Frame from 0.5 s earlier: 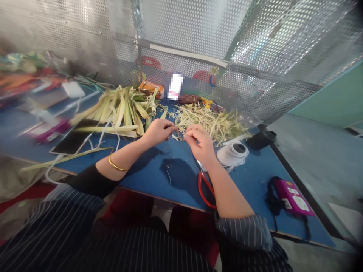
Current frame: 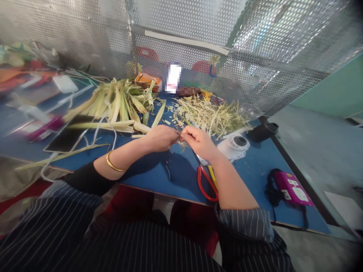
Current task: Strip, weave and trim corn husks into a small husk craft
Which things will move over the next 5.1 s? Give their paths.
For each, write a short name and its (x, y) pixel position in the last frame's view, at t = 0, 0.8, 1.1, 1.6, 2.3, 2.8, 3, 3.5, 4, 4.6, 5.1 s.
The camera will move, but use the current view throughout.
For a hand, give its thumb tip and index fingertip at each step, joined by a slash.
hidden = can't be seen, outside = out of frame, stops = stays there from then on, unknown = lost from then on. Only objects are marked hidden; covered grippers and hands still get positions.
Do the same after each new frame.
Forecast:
small tied bundle of corn husk strips: (178, 137) (174, 146) (163, 138) (157, 146) (162, 143) (163, 147) (163, 147) (163, 146) (164, 149) (162, 151) (163, 148)
left hand: (174, 140)/(173, 145) (169, 149)/(170, 156) (180, 133)/(180, 138) (178, 126)/(178, 130) (179, 122)/(180, 125) (183, 129)/(180, 132) (180, 129)/(180, 131) (177, 125)/(179, 125) (180, 127)/(181, 127) (179, 133)/(178, 129) (179, 132)/(178, 133)
right hand: (181, 136)/(183, 142) (175, 140)/(179, 145) (189, 127)/(190, 133) (183, 128)/(181, 133) (186, 128)/(187, 134) (181, 130)/(179, 136) (184, 126)/(183, 134) (180, 130)/(177, 129) (176, 131)/(176, 133) (183, 132)/(185, 132) (183, 138)/(183, 138)

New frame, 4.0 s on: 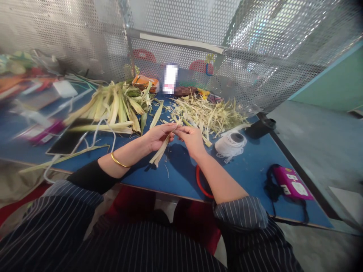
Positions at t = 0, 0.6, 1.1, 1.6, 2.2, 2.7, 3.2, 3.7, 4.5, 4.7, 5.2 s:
small tied bundle of corn husk strips: (162, 149) (161, 151) (161, 148) (162, 148) (160, 152) (158, 150) (157, 154) stops
left hand: (177, 126)/(178, 126) (176, 132)/(176, 128) (176, 131)/(176, 132) (176, 132)/(176, 135) (177, 132)/(175, 137) (178, 129)/(173, 135) (178, 131)/(174, 137) (178, 137)/(176, 140) stops
right hand: (173, 130)/(173, 132) (180, 131)/(182, 131) (180, 137)/(181, 137) (179, 132)/(179, 138) (179, 136)/(179, 141) (183, 140)/(182, 144) (180, 132)/(181, 136) (179, 131)/(179, 133) (180, 131)/(179, 129) (178, 139)/(178, 136) (185, 130)/(186, 133)

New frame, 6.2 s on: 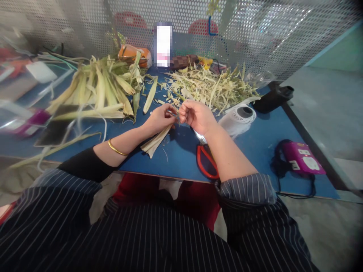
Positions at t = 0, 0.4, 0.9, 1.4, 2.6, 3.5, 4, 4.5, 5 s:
left hand: (179, 121)/(176, 114) (175, 119)/(179, 115) (177, 118)/(178, 119) (177, 112)/(176, 114) (178, 112)/(176, 118) (175, 108)/(174, 113) (175, 115)/(175, 119) (177, 120)/(179, 122) (174, 108)/(176, 112)
right hand: (182, 106)/(187, 110) (183, 105)/(187, 111) (185, 98)/(187, 105) (183, 101)/(185, 108) (177, 106)/(180, 110) (175, 122)/(179, 120) (172, 114)/(175, 119) (175, 109)/(178, 115) (181, 107)/(181, 114)

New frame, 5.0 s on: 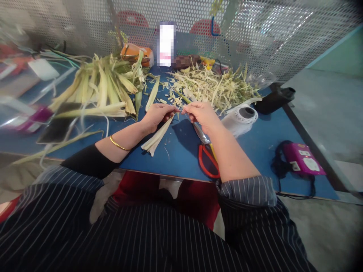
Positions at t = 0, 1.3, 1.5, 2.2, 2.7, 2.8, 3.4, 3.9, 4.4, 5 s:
small tied bundle of corn husk strips: (161, 133) (161, 130) (163, 130) (162, 131) (163, 130) (164, 130) (164, 128) (165, 134) (165, 134) (163, 140)
left hand: (177, 108)/(178, 112) (175, 115)/(177, 114) (174, 114)/(178, 113) (178, 110)/(176, 111) (180, 109)/(175, 111) (179, 109)/(175, 111) (175, 109)/(171, 111) (179, 102)/(173, 108) (178, 106)/(173, 110) (183, 118)/(176, 123)
right hand: (183, 107)/(183, 113) (179, 116)/(177, 117) (180, 113)/(179, 117) (177, 113)/(176, 110) (180, 110)/(179, 110) (182, 108)/(180, 109) (181, 104)/(183, 106) (179, 107)/(182, 108) (180, 108)/(182, 108) (176, 113)/(176, 115)

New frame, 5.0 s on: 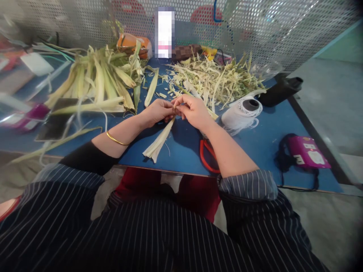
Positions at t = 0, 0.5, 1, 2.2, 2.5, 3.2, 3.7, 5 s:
left hand: (183, 112)/(176, 117) (180, 110)/(175, 116) (179, 112)/(178, 117) (179, 109)/(175, 115) (179, 108)/(177, 113) (178, 108)/(176, 108) (179, 111)/(176, 109) (179, 110)/(182, 102)
right hand: (176, 107)/(176, 109) (177, 107)/(177, 109) (180, 107)/(178, 107) (175, 113)/(177, 113) (175, 113)/(181, 118) (177, 116)/(181, 119) (183, 121)/(185, 124) (179, 107)/(182, 105)

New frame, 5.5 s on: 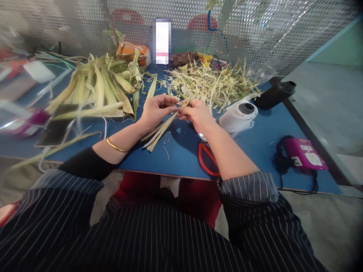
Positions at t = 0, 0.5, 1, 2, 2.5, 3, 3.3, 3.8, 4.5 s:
small tied bundle of corn husk strips: (167, 123) (164, 125) (163, 128) (163, 129) (164, 127) (166, 124) (164, 121) (161, 125) (160, 131)
left hand: (178, 110)/(178, 103) (172, 108)/(176, 105) (173, 107)/(174, 107) (175, 107)/(175, 108) (174, 106)/(174, 108) (171, 109)/(170, 111) (170, 108)/(167, 111) (178, 99)/(169, 107) (180, 106)/(170, 109)
right hand: (178, 110)/(180, 106) (171, 109)/(178, 107) (175, 107)/(177, 110) (176, 109)/(175, 108) (178, 105)/(180, 109) (182, 96)/(184, 103) (185, 94)/(185, 102) (181, 100)/(183, 108) (174, 103)/(181, 110)

